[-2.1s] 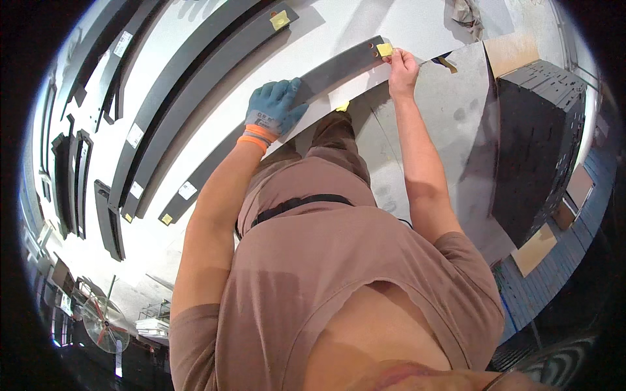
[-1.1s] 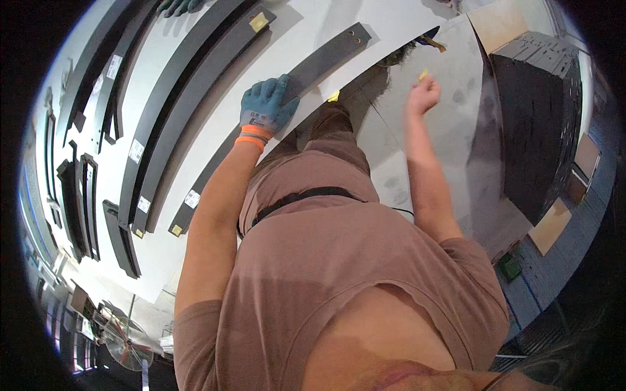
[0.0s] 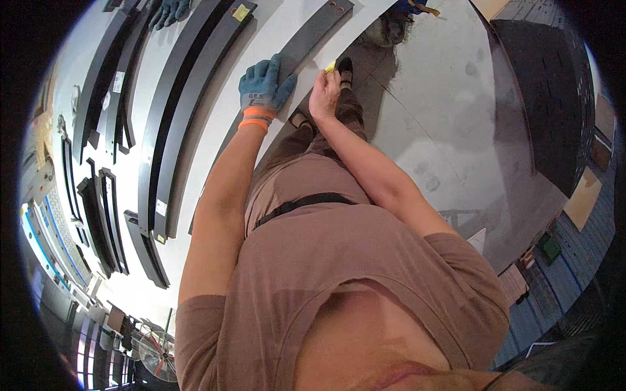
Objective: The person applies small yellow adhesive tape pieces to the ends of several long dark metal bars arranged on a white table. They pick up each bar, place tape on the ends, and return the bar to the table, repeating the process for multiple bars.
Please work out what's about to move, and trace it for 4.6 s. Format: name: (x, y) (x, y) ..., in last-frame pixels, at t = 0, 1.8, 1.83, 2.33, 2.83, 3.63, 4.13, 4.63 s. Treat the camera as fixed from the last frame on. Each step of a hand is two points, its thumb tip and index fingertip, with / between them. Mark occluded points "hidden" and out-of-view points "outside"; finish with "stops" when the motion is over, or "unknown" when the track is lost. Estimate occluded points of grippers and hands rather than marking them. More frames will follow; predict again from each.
long dark metal bar: (282, 64) (254, 163) (249, 168) (231, 157) (246, 132) (238, 125) stops
left hand: (293, 77)/(276, 56) (201, 230)/(207, 217) (198, 239)/(203, 226) (179, 228)/(182, 212) (198, 196)/(207, 186) (287, 77)/(267, 57) stops
right hand: (323, 70)/(321, 72) (288, 13)/(285, 0) outside (253, 169)/(246, 164) (326, 31)/(327, 28) (313, 24)/(317, 22) stops

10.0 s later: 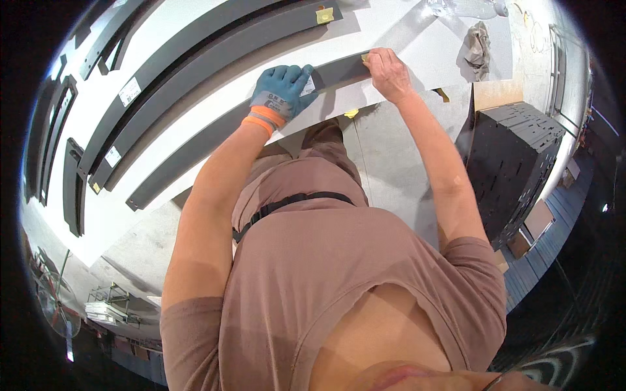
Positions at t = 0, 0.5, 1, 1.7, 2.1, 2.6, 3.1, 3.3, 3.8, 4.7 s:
small yellow tape piece: (366, 59) (367, 60) (365, 58) (367, 58) (369, 58) (368, 57) (365, 58) (367, 58) (371, 56) (380, 59)
right hand: (366, 62)/(371, 60) (371, 61)/(373, 55) (369, 63)/(371, 59) (371, 59)/(373, 54) (373, 65)/(374, 58) (374, 60)/(376, 57) (364, 59)/(371, 58) (365, 57)/(371, 56) (369, 58)/(375, 59) (389, 58)/(388, 62)

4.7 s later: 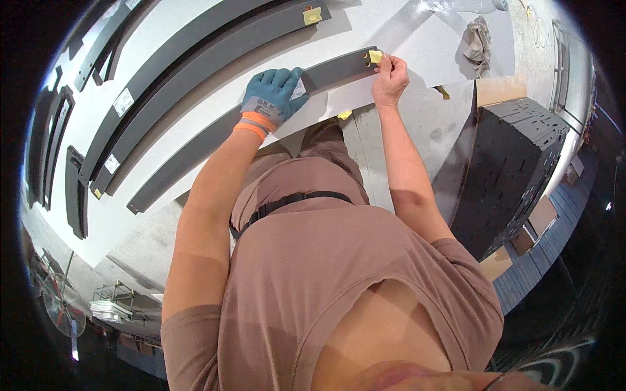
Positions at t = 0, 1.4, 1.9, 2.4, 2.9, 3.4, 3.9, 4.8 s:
small yellow tape piece: (375, 57) (377, 58) (376, 57) (374, 57) (371, 57) (368, 63) (371, 70) (352, 116)
right hand: (384, 55)/(383, 60) (381, 46)/(368, 42) (378, 50)/(372, 46) (376, 50)/(368, 45) (380, 56)/(373, 51) (380, 67)/(380, 64) (381, 78)/(383, 78) (353, 113)/(349, 119)

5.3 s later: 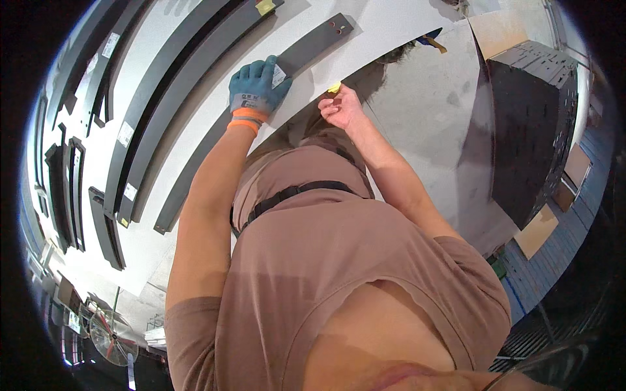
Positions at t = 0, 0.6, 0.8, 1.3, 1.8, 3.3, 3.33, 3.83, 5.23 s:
long dark metal bar: (224, 120) (223, 122) (223, 122) (223, 122) (225, 121) (228, 121) (228, 120) (226, 117) (150, 106)
left hand: (286, 82)/(272, 57) (287, 82)/(272, 57) (287, 82)/(272, 57) (288, 82)/(273, 57) (288, 82)/(274, 58) (290, 82)/(275, 57) (290, 82)/(275, 57) (288, 79)/(274, 57) (177, 103)/(157, 85)
right hand: (333, 82)/(323, 88) (339, 82)/(337, 76) (339, 86)/(337, 81) (332, 89)/(328, 88) (349, 31)/(353, 30) (370, 36)/(363, 34) (370, 40)/(362, 38) (370, 70)/(362, 74) (345, 97)/(349, 91)

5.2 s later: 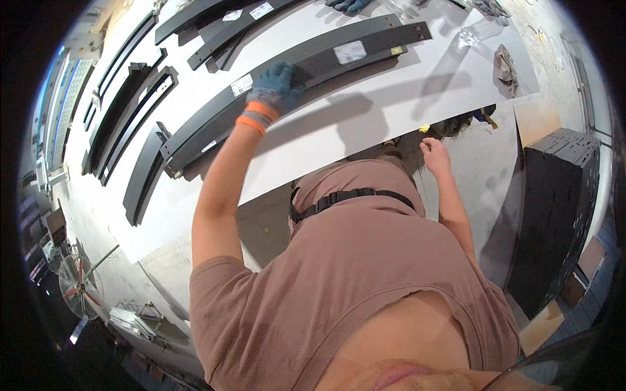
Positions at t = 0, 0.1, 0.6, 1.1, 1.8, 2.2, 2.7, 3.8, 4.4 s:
long dark metal bar: (274, 78) (261, 74) (265, 64) (263, 67) stops
long dark metal bar: (269, 109) (269, 109) (269, 109) (269, 109) (269, 109) (275, 98) (318, 131) (322, 141) (325, 140)
left hand: (301, 87)/(289, 65) (288, 79)/(278, 58) (283, 68)/(275, 51) (281, 72)/(273, 55) (306, 87)/(302, 69) (310, 90)/(313, 70) (356, 126)/(366, 106) (392, 115)/(389, 99) (393, 115)/(387, 99)
right hand: (423, 143)/(425, 140) (421, 146)/(422, 145) (413, 153)/(414, 153) (405, 150)/(406, 147) (401, 152)/(403, 150) (408, 148)/(408, 147) (448, 114)/(448, 112) (437, 104)/(439, 103) (438, 104)/(440, 103)

